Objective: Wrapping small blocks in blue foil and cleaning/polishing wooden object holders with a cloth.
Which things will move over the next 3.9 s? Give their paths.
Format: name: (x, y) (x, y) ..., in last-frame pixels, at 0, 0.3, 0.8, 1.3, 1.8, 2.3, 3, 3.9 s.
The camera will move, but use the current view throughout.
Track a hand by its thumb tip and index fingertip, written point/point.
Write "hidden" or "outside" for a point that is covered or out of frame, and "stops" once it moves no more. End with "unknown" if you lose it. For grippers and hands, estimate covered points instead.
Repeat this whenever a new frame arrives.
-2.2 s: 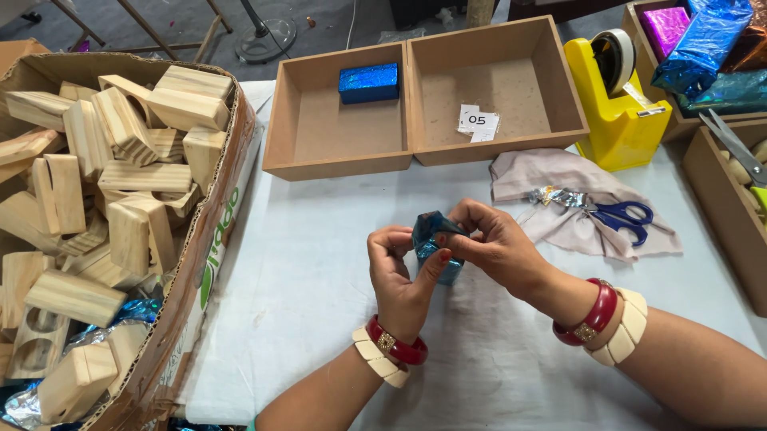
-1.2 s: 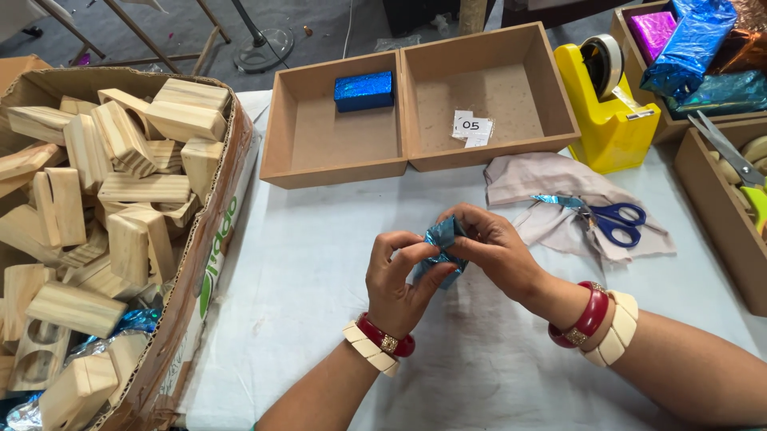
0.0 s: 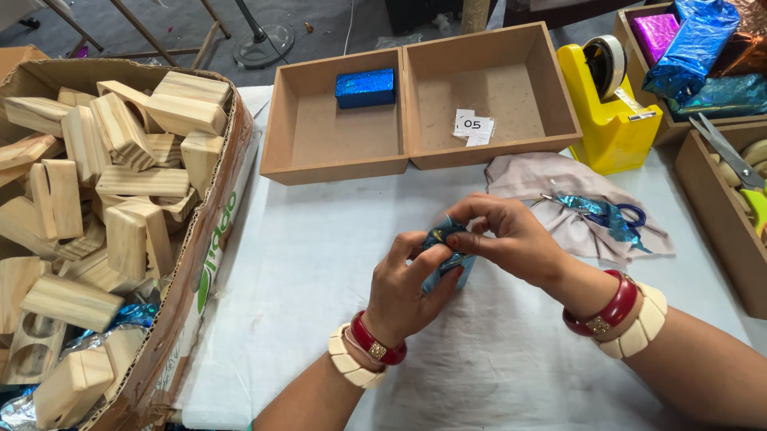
left hand: (459, 268)/(447, 250) (459, 265)/(448, 248) (461, 268)/(457, 250) (459, 263)/(443, 242) (458, 261)/(437, 230) (439, 256)/(428, 234) (443, 262)/(435, 247) (431, 263)/(432, 247)
right hand: (452, 239)/(444, 230) (454, 234)/(447, 228) (454, 238)/(441, 221) (451, 239)/(444, 229) (451, 258)/(442, 245) (457, 255)/(443, 257) (449, 258)/(443, 236) (450, 261)/(443, 258)

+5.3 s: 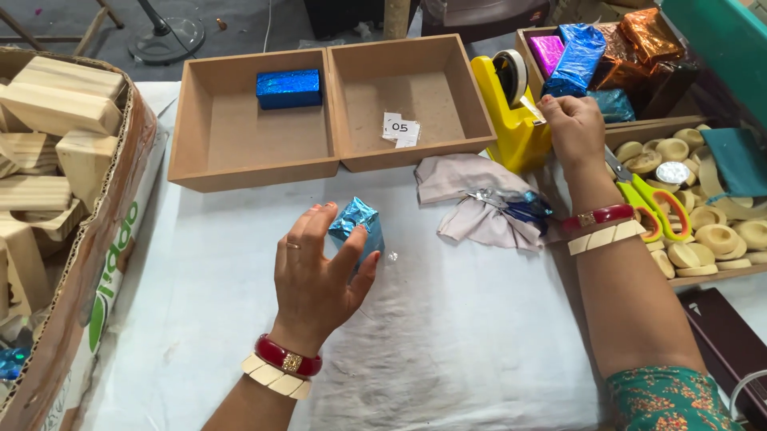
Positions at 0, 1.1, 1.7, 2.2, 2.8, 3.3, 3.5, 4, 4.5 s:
teal foil-wrapped block: (358, 230) (355, 226) (357, 225) (360, 224) (361, 222) (361, 225) (359, 225) (366, 227) (372, 239)
piece of clear tape: (533, 111) (543, 94) (544, 131) (481, 167) (377, 227) (375, 227) hidden hidden hidden
left hand: (374, 251)/(360, 230) (358, 238)/(352, 221) (357, 236)/(351, 219) (366, 245)/(363, 229) (369, 246)/(367, 232) (368, 247)/(364, 222) (371, 249)/(359, 221) (362, 253)/(337, 211) (324, 228)/(325, 198)
right hand: (543, 101)/(544, 105) (557, 98)/(586, 77) (540, 126)/(557, 114) (457, 204)/(464, 164) (380, 229)/(380, 206) (378, 227)/(380, 206) (374, 227)/(390, 200) (379, 257)/(365, 208) (416, 248)/(382, 214)

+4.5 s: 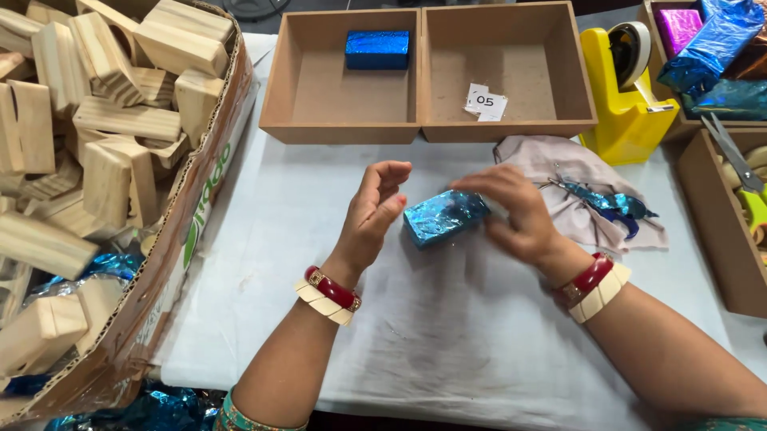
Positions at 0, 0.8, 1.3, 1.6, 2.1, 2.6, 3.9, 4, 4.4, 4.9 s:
teal foil-wrapped block: (446, 215) (438, 216) (430, 218) (435, 218) (390, 171) (317, 75) (302, 76) (305, 70) (304, 82) (304, 82)
left hand: (401, 197)/(404, 167) (368, 173)/(417, 148) (425, 256)/(423, 192) (428, 255)/(431, 188) (392, 193)/(383, 149) (311, 88)/(310, 48) (310, 103)/(320, 77) (321, 108)/(322, 65) (347, 209)/(313, 153) outside
right hand: (491, 231)/(461, 191) (516, 170)/(457, 157) (473, 234)/(453, 181) (486, 225)/(460, 174) (479, 214)/(459, 170) (473, 206)/(455, 169) (472, 215)/(453, 186) (471, 217)/(453, 187) (481, 224)/(464, 200) (433, 228)/(426, 226)

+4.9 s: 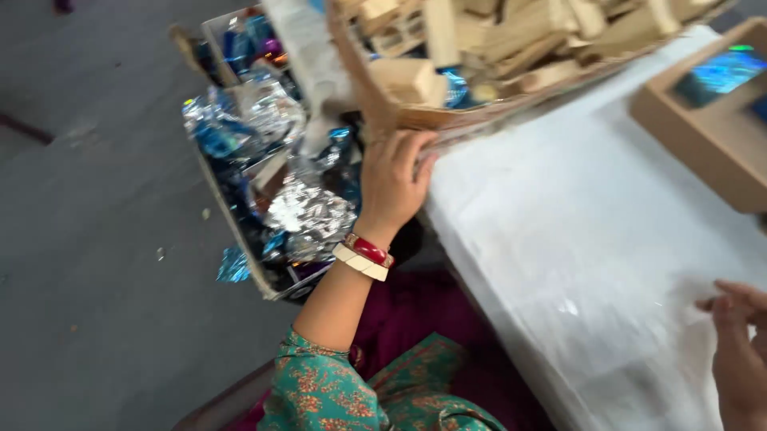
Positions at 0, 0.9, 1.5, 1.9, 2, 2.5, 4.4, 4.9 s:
wooden two-hole holder with swivel lid: (404, 81) (446, 102) (739, 176) outside outside (745, 348) outside outside
left hand: (436, 156)/(430, 137) (447, 94)/(443, 85) (668, 199)/(707, 182) (747, 358)/outside outside (763, 341)/outside unknown
right hand: (725, 306)/(720, 297) (716, 337)/(712, 323) (723, 331)/(721, 321) outside outside (745, 361)/outside outside outside

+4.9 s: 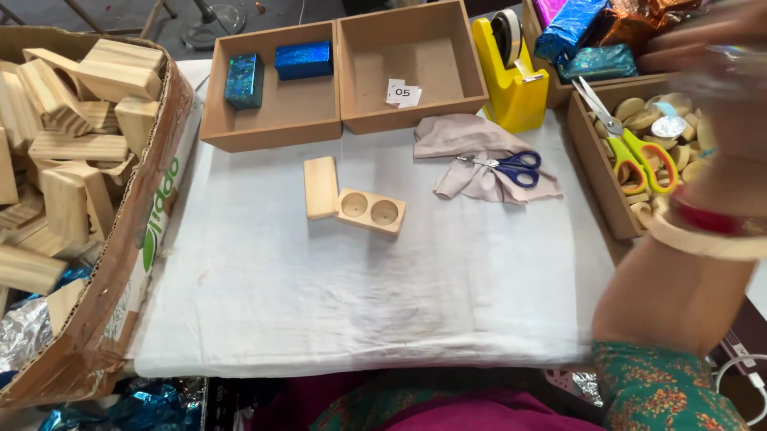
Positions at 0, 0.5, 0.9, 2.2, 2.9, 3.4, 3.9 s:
wooden two-hole holder with swivel lid: (350, 202) (350, 202) (346, 199) (347, 187) (355, 189) (369, 186) (345, 189)
pale pink cloth: (477, 157) (450, 156) (442, 140) (416, 174) (419, 187) (421, 197) (415, 220)
small blue-handled scissors: (509, 166) (509, 166) (509, 166) (509, 166) (519, 160) (552, 161) (552, 161)
right hand: (617, 71)/(608, 41) (455, 118)/(456, 104) (448, 102)/(449, 92) (410, 149)/(396, 158) unknown

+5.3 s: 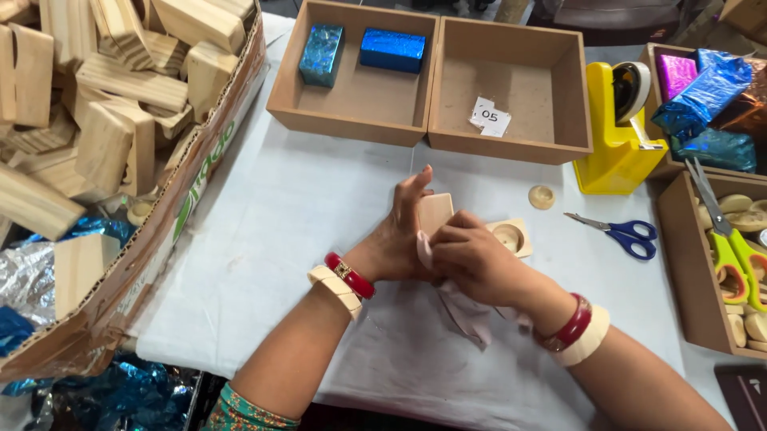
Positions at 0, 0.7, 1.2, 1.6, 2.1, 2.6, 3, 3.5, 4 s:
wooden two-hole holder with swivel lid: (455, 224) (438, 229) (439, 218) (446, 238) (418, 219) (450, 237) (444, 237) (443, 229) (464, 228)
pale pink cloth: (461, 299) (488, 306) (468, 294) (506, 326) (467, 301) (499, 237) (473, 252) (469, 231) (498, 238)
left hand: (451, 270)/(420, 171) (457, 276)/(434, 172) (451, 267)/(436, 175) (441, 275)/(444, 177) (440, 265)/(455, 198) (452, 264)/(450, 214) (446, 253)/(439, 221) (443, 255)/(438, 205) (449, 271)/(456, 208)
right hand: (452, 270)/(440, 262) (475, 271)/(468, 272) (467, 247)/(449, 247) (505, 278)/(498, 285) (444, 255)/(439, 235) (504, 191)/(504, 188) (454, 232)/(466, 220) (488, 203)/(489, 185) (496, 198)/(508, 198)

